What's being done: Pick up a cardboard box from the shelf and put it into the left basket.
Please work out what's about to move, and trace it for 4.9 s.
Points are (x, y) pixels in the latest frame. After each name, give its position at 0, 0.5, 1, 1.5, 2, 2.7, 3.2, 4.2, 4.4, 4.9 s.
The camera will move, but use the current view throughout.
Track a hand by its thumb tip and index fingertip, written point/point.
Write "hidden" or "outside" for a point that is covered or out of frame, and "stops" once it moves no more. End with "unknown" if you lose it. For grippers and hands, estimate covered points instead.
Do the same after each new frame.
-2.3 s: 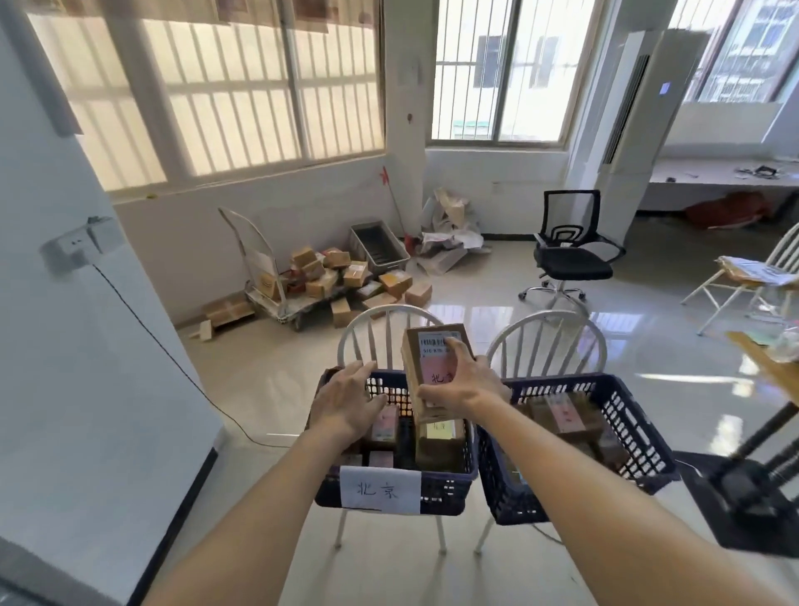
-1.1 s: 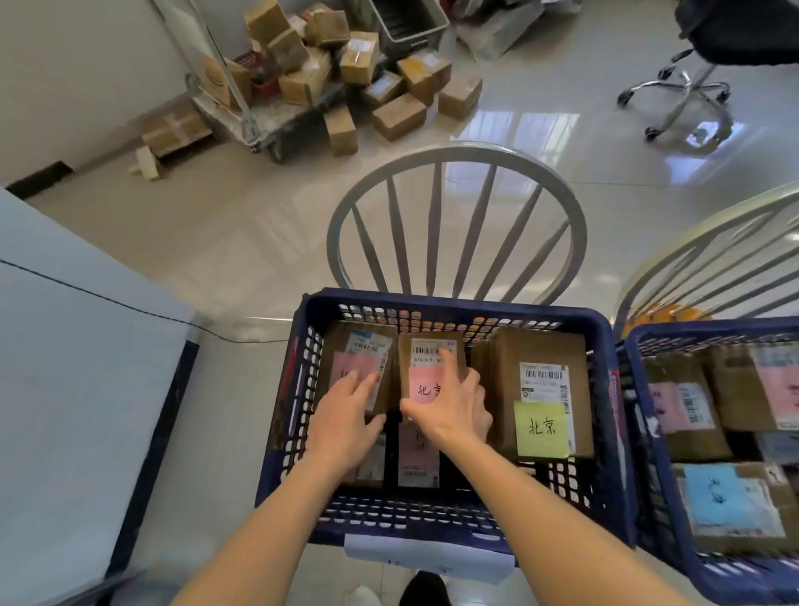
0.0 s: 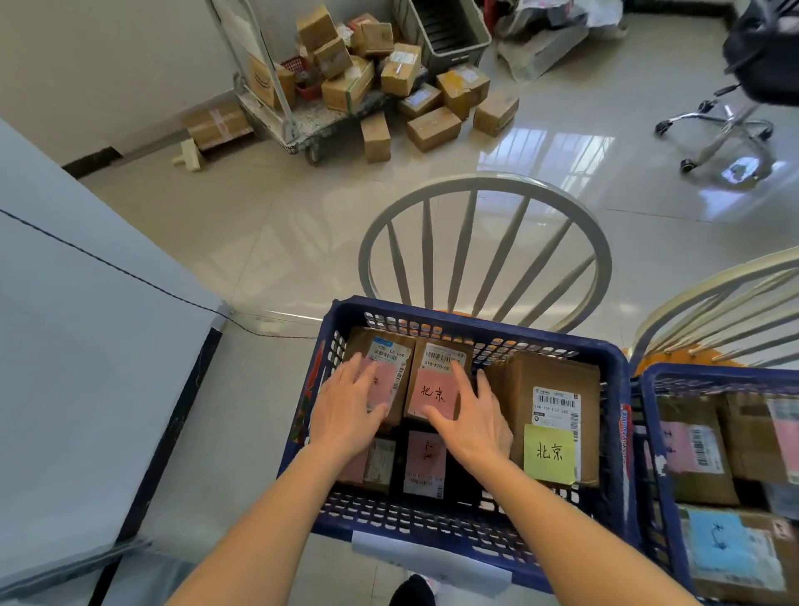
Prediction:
left hand: (387, 398)/(373, 354) outside unknown
right hand: (423, 403)/(457, 356) outside unknown

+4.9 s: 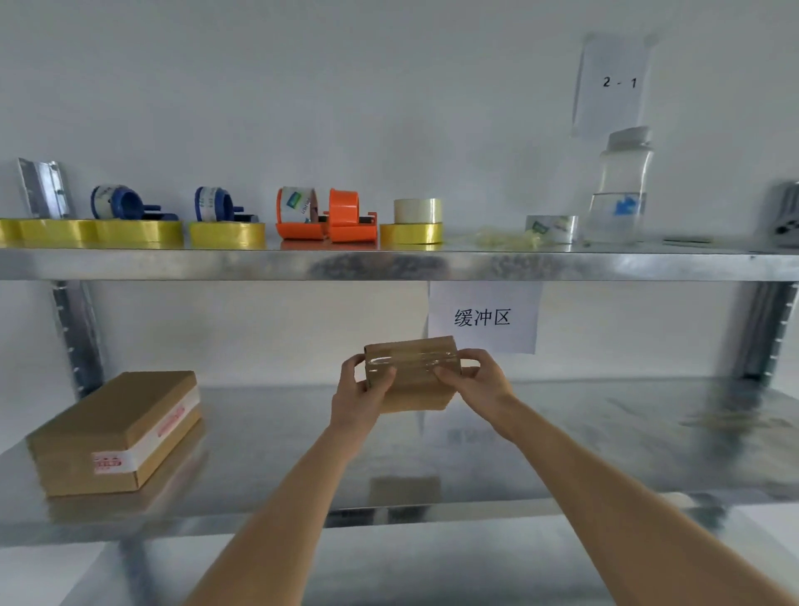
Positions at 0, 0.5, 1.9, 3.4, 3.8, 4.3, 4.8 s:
flat cardboard box with pink note: (412, 372) (510, 387) hidden outside outside outside outside
left hand: (395, 368)/(370, 357) (511, 407)/(481, 377) unknown
right hand: (437, 370)/(455, 357) (535, 406)/(549, 384) unknown

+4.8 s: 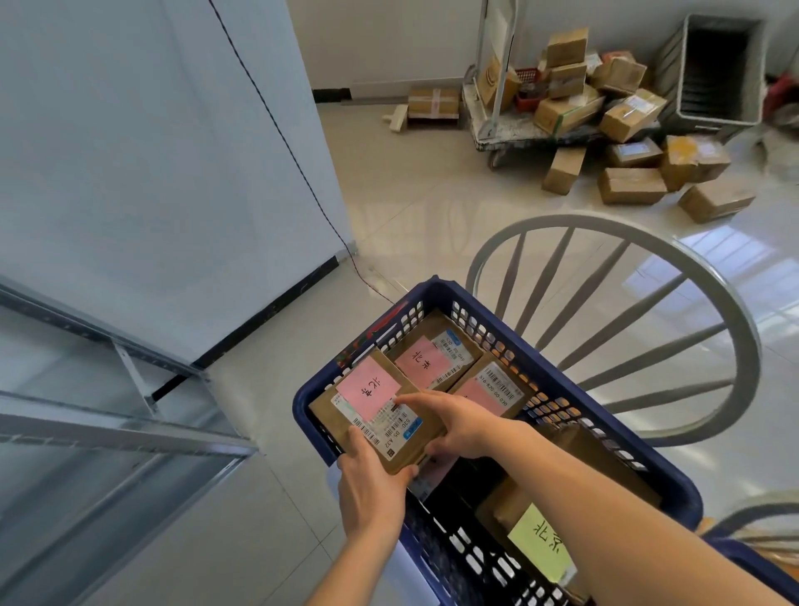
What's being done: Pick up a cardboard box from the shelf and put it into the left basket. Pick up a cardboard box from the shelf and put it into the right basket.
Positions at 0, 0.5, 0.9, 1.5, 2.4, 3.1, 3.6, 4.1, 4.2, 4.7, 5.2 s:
flat cardboard box with pink note: (376, 411) (377, 412) (378, 414) (423, 389) (431, 345) (427, 346) (400, 356) hidden hidden hidden hidden
left hand: (411, 458)/(355, 420) (411, 459)/(352, 419) (414, 468)/(352, 420) (408, 452)/(391, 368) (395, 379)/(416, 322) (387, 376)/(412, 336) (340, 345)/(345, 281) unknown
right hand: (428, 447)/(395, 397) (427, 451)/(396, 398) (429, 458)/(397, 397) (433, 458)/(447, 394) (417, 399)/(448, 361) (412, 395)/(446, 359) (417, 379)/(454, 326) unknown

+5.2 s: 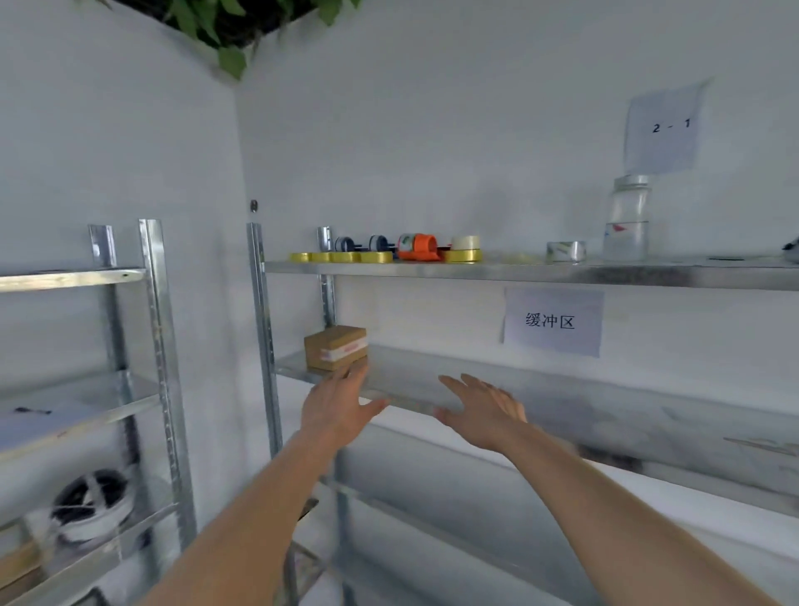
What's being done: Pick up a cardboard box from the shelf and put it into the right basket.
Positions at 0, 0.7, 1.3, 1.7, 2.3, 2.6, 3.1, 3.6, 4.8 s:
cardboard box with blue note and white-red tape: (336, 347) (336, 347) (336, 347) (332, 344) (358, 332) (398, 335) (467, 339) (596, 391) hidden
left hand: (389, 397)/(371, 361) (323, 338)/(312, 320) (320, 329)/(314, 321) (326, 338)/(324, 331) (349, 338)/(341, 318) (384, 338)/(384, 324) (447, 315)/(459, 315) (554, 406)/(567, 345) outside
right hand: (434, 405)/(442, 372) (353, 337)/(363, 325) (331, 329)/(346, 324) (330, 337)/(346, 332) (356, 337)/(376, 317) (395, 341)/(415, 327) (470, 318)/(491, 329) (576, 406)/(625, 363) unknown

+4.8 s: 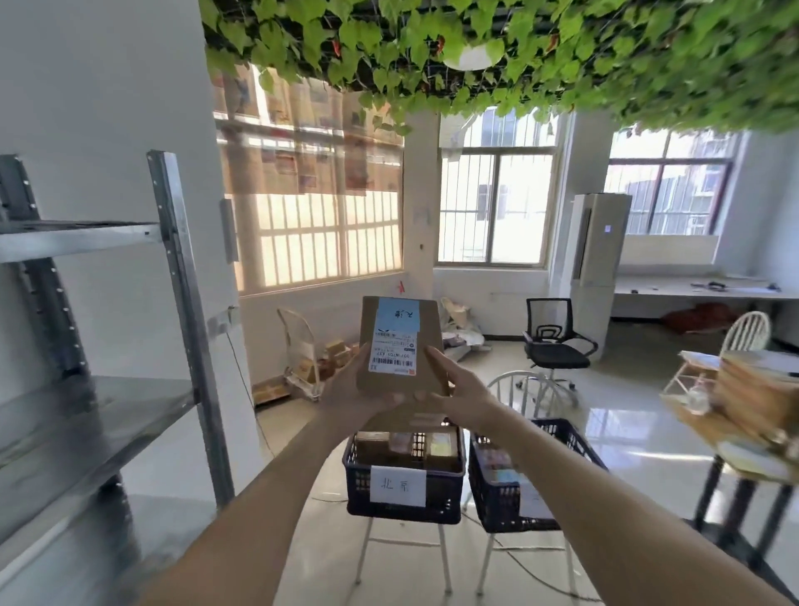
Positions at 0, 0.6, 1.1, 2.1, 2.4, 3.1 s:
cardboard box with blue note and white-red tape: (401, 356) (520, 358) (538, 366) (505, 440) (499, 440) (497, 439)
left hand: (410, 394)/(386, 342) (523, 377)/(508, 341) (546, 376)/(529, 350) (513, 449)/(492, 430) (506, 452)/(486, 432) (504, 451)/(484, 432)
right hand: (417, 402)/(430, 350) (534, 383)/(544, 351) (549, 380)/(554, 359) (517, 449)/(516, 434) (510, 451)/(510, 434) (507, 450)/(507, 432)

